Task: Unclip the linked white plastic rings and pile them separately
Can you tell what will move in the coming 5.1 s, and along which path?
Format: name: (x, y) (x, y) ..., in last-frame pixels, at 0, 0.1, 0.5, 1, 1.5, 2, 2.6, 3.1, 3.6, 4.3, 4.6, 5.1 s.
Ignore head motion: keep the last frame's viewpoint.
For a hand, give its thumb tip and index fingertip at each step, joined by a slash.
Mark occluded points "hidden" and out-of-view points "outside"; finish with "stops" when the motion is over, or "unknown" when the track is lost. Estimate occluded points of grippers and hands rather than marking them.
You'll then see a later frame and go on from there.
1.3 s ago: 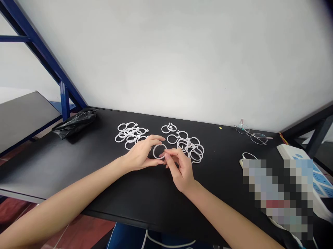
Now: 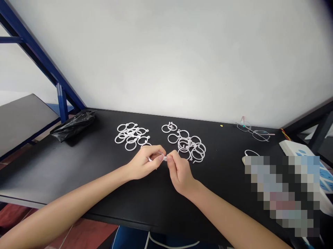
white plastic ring: (157, 158) (157, 158) (157, 157) (159, 157) (159, 155) (159, 154) (159, 155) (157, 152) (143, 138) hidden hidden hidden
white plastic ring: (173, 138) (173, 138) (173, 138) (173, 138) (173, 138) (173, 138) (173, 138) (173, 138) (170, 140) (164, 165) (164, 167) (166, 159)
left hand: (164, 155)/(163, 161) (164, 155)/(163, 161) (165, 156)/(163, 161) (166, 156)/(165, 161) (166, 153)/(167, 159) (166, 150)/(167, 157) (166, 152)/(165, 157) (164, 152)/(162, 153) (152, 138)/(151, 140) (148, 134)/(147, 135) (149, 134)/(147, 134) (158, 146)/(162, 147)
right hand: (168, 157)/(169, 166) (169, 156)/(170, 166) (170, 156)/(171, 166) (170, 155)/(171, 165) (171, 153)/(170, 163) (170, 153)/(169, 162) (169, 153)/(167, 161) (164, 156)/(165, 146) (165, 157)/(165, 149) (161, 172)/(163, 173) (160, 168)/(168, 175) (156, 175)/(165, 172)

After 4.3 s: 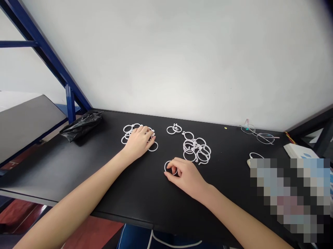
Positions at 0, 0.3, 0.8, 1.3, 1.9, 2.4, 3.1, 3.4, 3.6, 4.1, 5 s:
white plastic ring: (171, 167) (171, 168) (173, 160) (171, 155) (166, 161) (156, 163) (165, 153) (166, 153) (166, 153) (163, 151) (162, 155)
left hand: (154, 136)/(153, 136) (155, 135)/(153, 135) (165, 147)/(169, 148) (169, 151)/(175, 147) (171, 157)/(178, 152) (170, 152)/(170, 154) (169, 150)/(170, 149) (171, 149)/(171, 151) (171, 148)/(172, 151) (169, 144)/(171, 149) (166, 143)/(168, 157)
right hand: (168, 173)/(170, 174) (167, 169)/(175, 176) (164, 176)/(173, 174) (172, 165)/(164, 163) (171, 166)/(165, 162) (174, 161)/(171, 157) (168, 166)/(167, 159) (170, 164)/(172, 157) (171, 161)/(171, 161) (170, 162)/(171, 161) (170, 163)/(175, 174)

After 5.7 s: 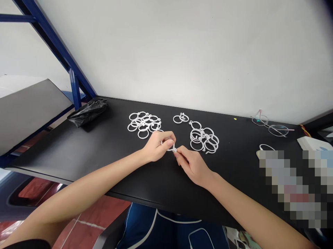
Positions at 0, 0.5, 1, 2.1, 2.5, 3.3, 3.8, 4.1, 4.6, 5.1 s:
white plastic ring: (168, 144) (167, 148) (168, 144) (168, 132) stops
white plastic ring: (178, 120) (178, 120) (178, 120) (178, 120) (176, 123) (178, 133) (179, 140) (178, 140) (177, 138) (176, 137)
white plastic ring: (185, 118) (185, 118) (185, 118) (184, 118) (183, 122) (182, 131) (190, 136) (194, 138) (191, 148) (191, 151)
left hand: (174, 139)/(173, 147) (174, 145)/(172, 152) (169, 131)/(173, 148) (169, 141)/(167, 123) (170, 140)/(169, 129) (174, 140)/(176, 127) (175, 140)/(175, 141) (181, 149)/(174, 141) (180, 144)/(171, 141) (179, 142)/(171, 139)
right hand: (176, 153)/(181, 162) (175, 158)/(182, 168) (175, 154)/(179, 164) (181, 132)/(180, 117) (178, 130)/(173, 123) (182, 137)/(183, 138) (193, 136)/(192, 137) (195, 135)/(194, 137) (185, 142)/(183, 142) (184, 142)/(184, 140)

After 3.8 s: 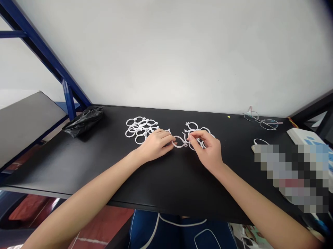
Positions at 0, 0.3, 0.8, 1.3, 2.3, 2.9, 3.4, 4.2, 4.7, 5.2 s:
white plastic ring: (178, 142) (177, 141) (176, 140) (175, 139) (170, 143) (169, 143) (168, 144) (168, 145) (170, 148) (172, 145)
white plastic ring: (188, 137) (192, 138) (190, 149) stops
left hand: (174, 142)/(174, 143) (180, 150)/(173, 142) (179, 146)/(170, 143) (178, 144)/(170, 141) (177, 144)/(174, 143) (178, 146)/(172, 145) (177, 145)/(171, 146) (176, 145)/(170, 147) (179, 151)/(173, 149) (178, 150)/(179, 141)
right hand: (190, 137)/(190, 138) (193, 136)/(192, 137) (184, 143)/(182, 143) (183, 143)/(182, 141) (182, 147)/(178, 148) (181, 150)/(175, 149) (181, 151)/(174, 150) (180, 151)/(176, 153) (178, 154)/(178, 158) (180, 150)/(179, 153)

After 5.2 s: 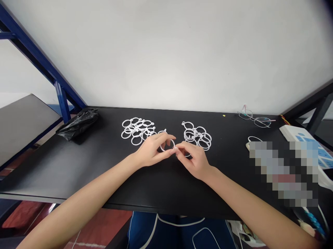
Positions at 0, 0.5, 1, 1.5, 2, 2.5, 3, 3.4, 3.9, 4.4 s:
white plastic ring: (168, 145) (165, 134) (162, 134) (162, 134) hidden hidden hidden hidden hidden hidden
white plastic ring: (187, 151) (185, 152) (183, 152) (175, 154) (172, 149) (178, 150) (178, 153) (178, 150) (176, 148) (176, 148)
left hand: (174, 150)/(175, 141) (171, 140)/(169, 130) (166, 136)/(163, 129) (158, 133)/(164, 129) (161, 142)/(169, 145) (173, 149)/(170, 150) (176, 156)/(168, 154) (175, 155)/(168, 155) (171, 150)/(165, 155) (171, 150)/(165, 154)
right hand: (176, 150)/(175, 153) (179, 144)/(178, 149) (169, 157)/(170, 156) (177, 156)/(167, 158) (179, 152)/(167, 154) (178, 149)/(172, 151) (179, 149)/(173, 148) (178, 148)/(173, 147) stops

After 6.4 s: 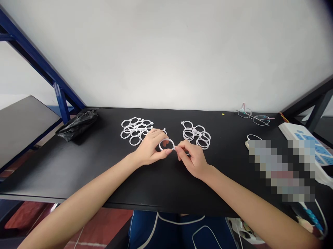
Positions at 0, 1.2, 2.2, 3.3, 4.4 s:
white plastic ring: (167, 145) (167, 148) (157, 133) hidden hidden
white plastic ring: hidden hidden (185, 148) (179, 147) (173, 141)
left hand: (173, 150)/(168, 146) (175, 149)/(169, 149) (167, 137)/(160, 131) (163, 136)/(156, 129) (168, 141)/(172, 136)
right hand: (176, 147)/(178, 155) (178, 147)/(180, 156) (180, 142)/(187, 148) (175, 151)/(177, 153) (175, 148)/(173, 141)

